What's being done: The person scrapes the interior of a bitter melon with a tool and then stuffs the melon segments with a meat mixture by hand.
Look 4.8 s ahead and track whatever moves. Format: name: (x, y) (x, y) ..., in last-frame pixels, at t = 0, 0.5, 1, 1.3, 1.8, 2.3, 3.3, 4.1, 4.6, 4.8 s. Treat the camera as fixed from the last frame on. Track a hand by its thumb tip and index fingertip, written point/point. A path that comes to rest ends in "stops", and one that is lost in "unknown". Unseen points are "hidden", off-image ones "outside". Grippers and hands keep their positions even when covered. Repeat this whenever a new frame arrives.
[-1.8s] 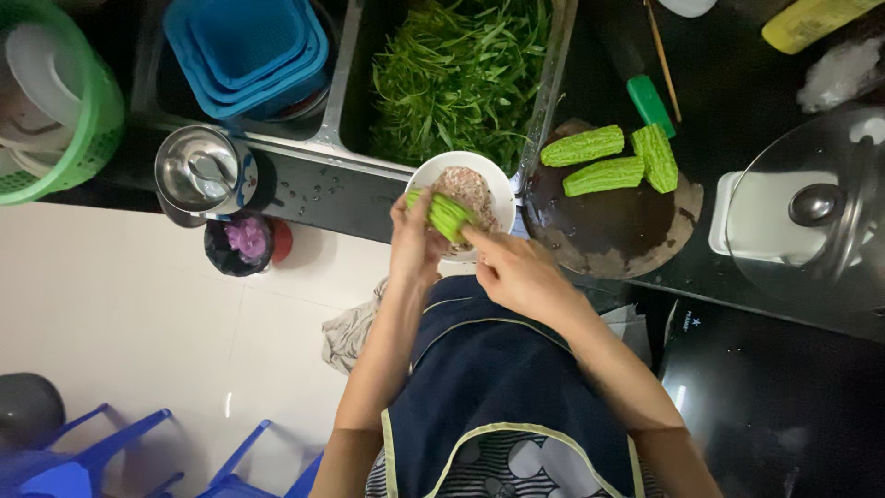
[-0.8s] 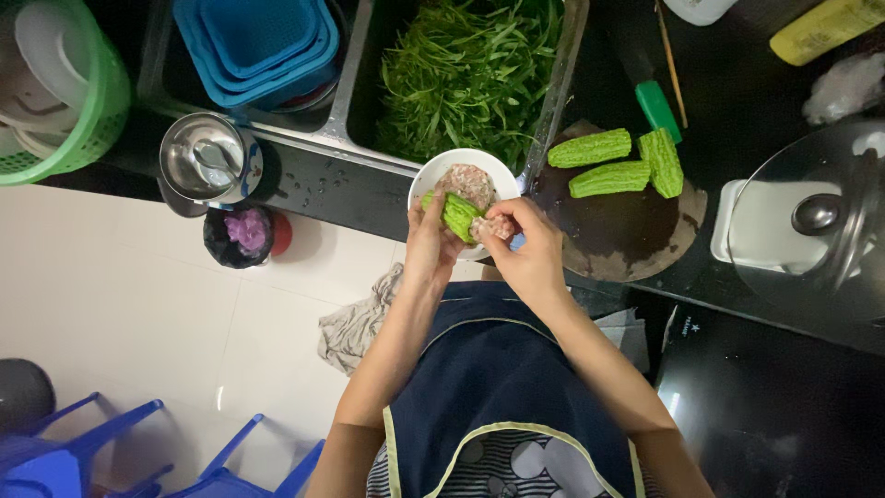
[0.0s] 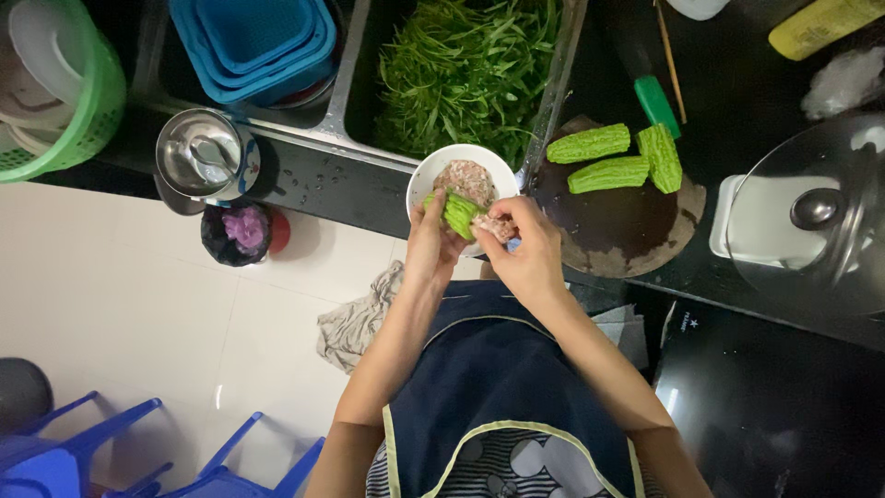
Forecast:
lump of pink minced meat: (494, 227) (499, 228) (505, 246) hidden hidden hidden (483, 224) stops
right hand: (480, 227)/(497, 208) (482, 228)/(500, 215) (500, 249)/(484, 208) (496, 256)/(470, 217) (497, 264)/(472, 238) (494, 259)/(495, 256) (480, 233)/(489, 211) (484, 225)/(492, 215) (491, 235)/(489, 225) (489, 230)/(492, 224)

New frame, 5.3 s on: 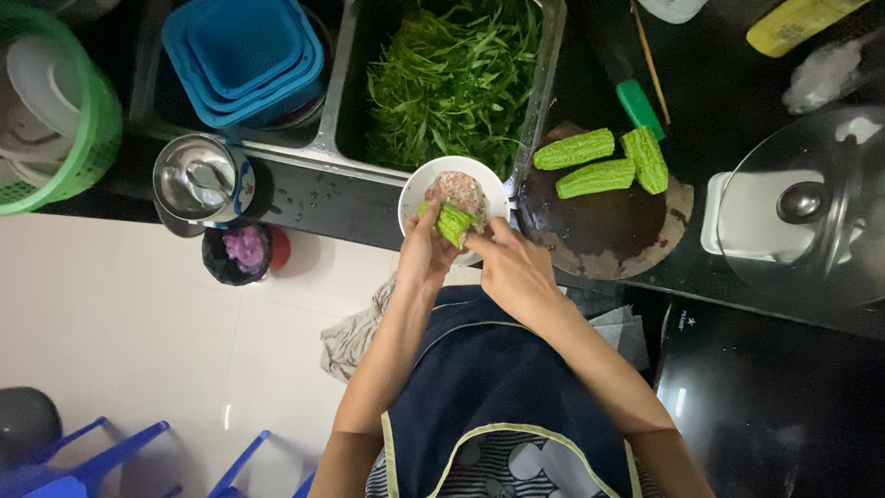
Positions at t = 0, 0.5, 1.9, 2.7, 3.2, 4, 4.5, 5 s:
hollowed green bitter melon segment: (451, 223) (444, 216) (445, 215) (450, 218) (443, 220) (403, 216) (412, 217) (431, 219)
left hand: (433, 205)/(432, 201) (423, 203)/(434, 192) (419, 197)/(434, 193) (431, 200)/(423, 195) (424, 202)/(417, 197) (380, 205)/(374, 207) (390, 204)/(385, 205) (415, 205)/(408, 202)
right hand: (491, 257)/(465, 236) (479, 251)/(453, 222) (479, 251)/(472, 212) (470, 254)/(466, 240) (464, 253)/(468, 251) (460, 239)/(462, 219) (467, 242)/(467, 216) (461, 233)/(467, 222)

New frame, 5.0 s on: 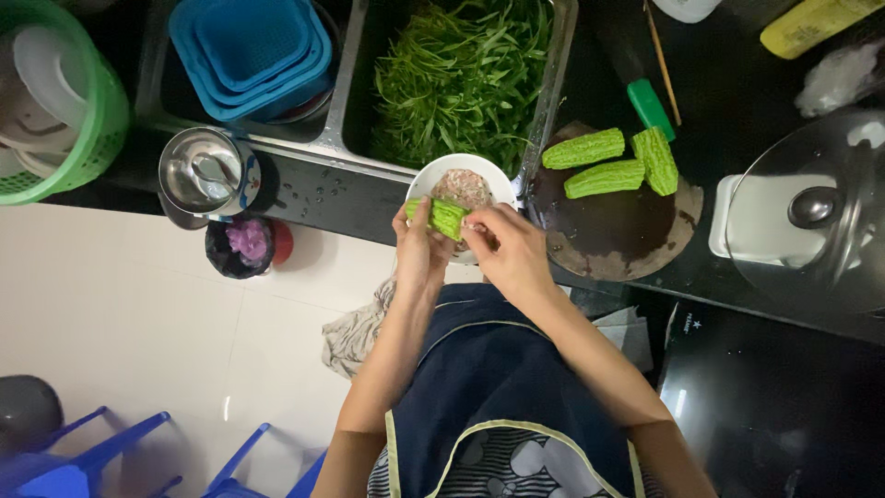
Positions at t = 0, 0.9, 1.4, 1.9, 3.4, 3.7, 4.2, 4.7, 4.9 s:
hollowed green bitter melon segment: (437, 217) (446, 213) (443, 217) (446, 220) (451, 217) (448, 222) (449, 214) (441, 221) (392, 220)
left hand: (421, 202)/(414, 200) (426, 199)/(432, 195) (426, 202)/(419, 200) (424, 200)/(443, 198) (429, 199)/(437, 194) (427, 203)/(423, 201) (427, 199)/(444, 194) (418, 201)/(432, 201) (365, 205)/(379, 205)
right hand: (467, 231)/(474, 220) (480, 247)/(463, 225) (481, 255)/(469, 235) (467, 257)/(454, 228) (478, 263)/(462, 231) (478, 262)/(463, 242) (462, 259)/(465, 225) (473, 230)/(490, 218) (479, 231)/(481, 212)

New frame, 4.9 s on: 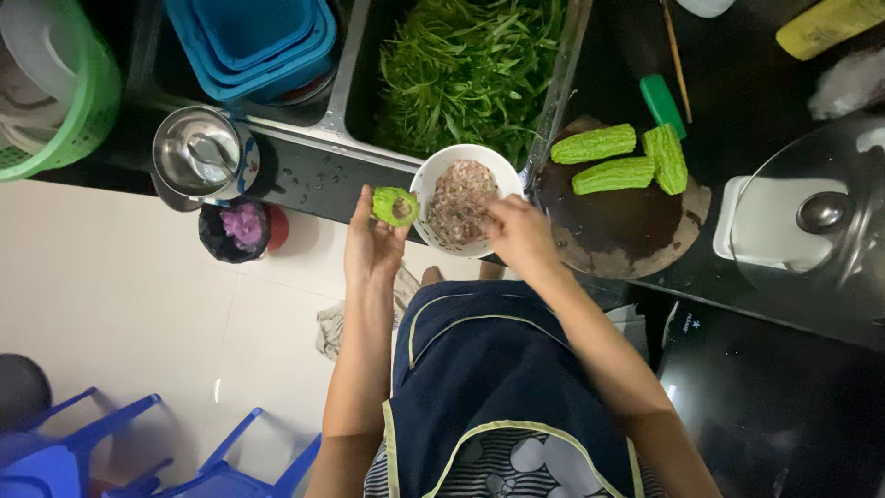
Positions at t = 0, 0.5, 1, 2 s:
hollowed green bitter melon segment: (394, 206) (410, 214) (416, 215) (460, 209)
left hand: (366, 190)/(380, 191) (383, 200)/(400, 201) (389, 199)/(405, 201) (440, 191)/(455, 185)
right hand: (482, 221)/(484, 201) (480, 230)/(477, 218) (484, 233)/(483, 215) (483, 217)/(483, 206)

